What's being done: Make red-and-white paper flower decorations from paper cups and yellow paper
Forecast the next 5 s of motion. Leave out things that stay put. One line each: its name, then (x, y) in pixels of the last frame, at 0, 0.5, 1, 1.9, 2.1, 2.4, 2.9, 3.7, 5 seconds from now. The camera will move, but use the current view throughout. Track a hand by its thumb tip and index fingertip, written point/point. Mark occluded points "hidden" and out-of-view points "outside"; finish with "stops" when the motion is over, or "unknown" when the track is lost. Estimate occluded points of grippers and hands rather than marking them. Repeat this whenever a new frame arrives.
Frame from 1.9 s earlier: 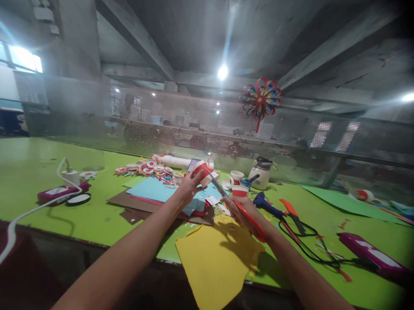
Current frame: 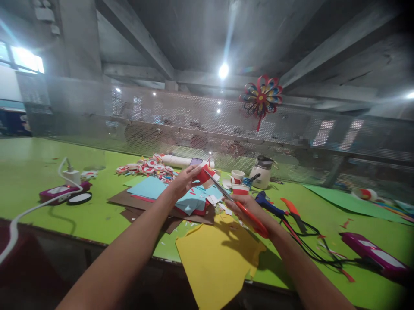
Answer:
red-and-white paper cup: (208, 177) (199, 166) (202, 168) (208, 172) (208, 173) (210, 173) stops
left hand: (202, 169)/(204, 168) (196, 167)/(192, 157) (204, 174)/(199, 163) (209, 178)/(205, 167) (210, 181)/(206, 168) (209, 178)/(208, 168) (209, 178)/(210, 171) (208, 178)/(208, 170) (207, 175)/(206, 166)
right hand: (225, 203)/(230, 212) (226, 201)/(232, 209) (222, 200)/(227, 208) (236, 200)/(230, 189) (239, 201)/(230, 189) (240, 200)/(231, 188) (240, 201)/(230, 189) (227, 202)/(223, 197) (226, 202)/(224, 203)

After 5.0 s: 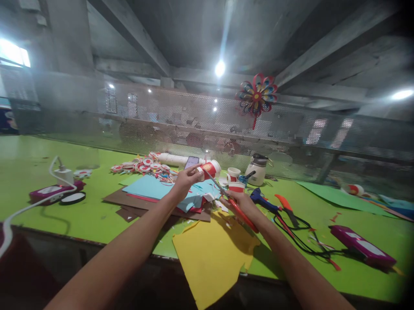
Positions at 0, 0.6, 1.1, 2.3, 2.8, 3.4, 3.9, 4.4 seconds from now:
left hand: (204, 173)/(202, 164) (204, 173)/(202, 164) (207, 176)/(204, 166) (203, 175)/(202, 173) (203, 174)/(201, 172) (204, 176)/(203, 174) (206, 175)/(204, 172) (205, 175)/(203, 170)

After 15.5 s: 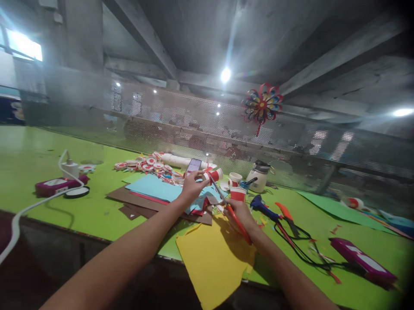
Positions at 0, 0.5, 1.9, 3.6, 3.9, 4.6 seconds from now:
orange-handled scissors: (228, 205) (229, 205) (234, 204) (251, 195) (248, 196) (238, 200)
red-and-white paper cup: (215, 175) (216, 172) (221, 196) stops
shallow round paper cup base: hidden hidden (192, 178) (198, 174) (203, 170) (220, 174)
left hand: (211, 180)/(207, 174) (211, 182)/(209, 173) (190, 171)/(194, 174) (194, 168)/(198, 168) (198, 167)/(201, 165) (217, 174)/(216, 166)
right hand: (226, 211)/(220, 208) (226, 209)/(221, 207) (233, 203)/(232, 202) (243, 181)/(247, 179) unknown

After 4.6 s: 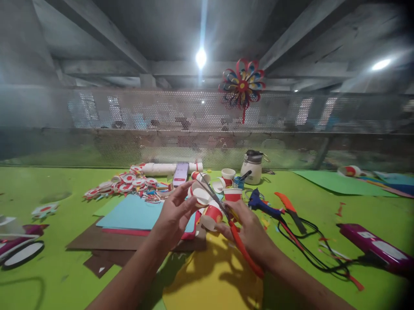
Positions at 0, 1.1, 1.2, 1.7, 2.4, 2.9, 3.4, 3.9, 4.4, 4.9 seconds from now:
orange-handled scissors: (230, 220) (227, 225) (227, 226) (227, 231) (227, 233) (227, 232) (227, 233) (227, 233) (227, 232) (230, 232)
shallow round paper cup base: (201, 194) (195, 187) (194, 189) (190, 190) stops
left hand: (196, 197)/(194, 183) (191, 190)/(191, 178) (189, 189)/(191, 178) (186, 185)/(191, 183) (188, 187)/(194, 187) stops
right hand: (216, 225)/(219, 208) (215, 231)/(216, 223) (214, 233)/(215, 221) (216, 236)/(217, 218) (218, 236)/(214, 228) (225, 237)/(215, 229) (226, 238)/(215, 230) (227, 240)/(214, 233) (225, 239)/(219, 241) (223, 238)/(222, 244)

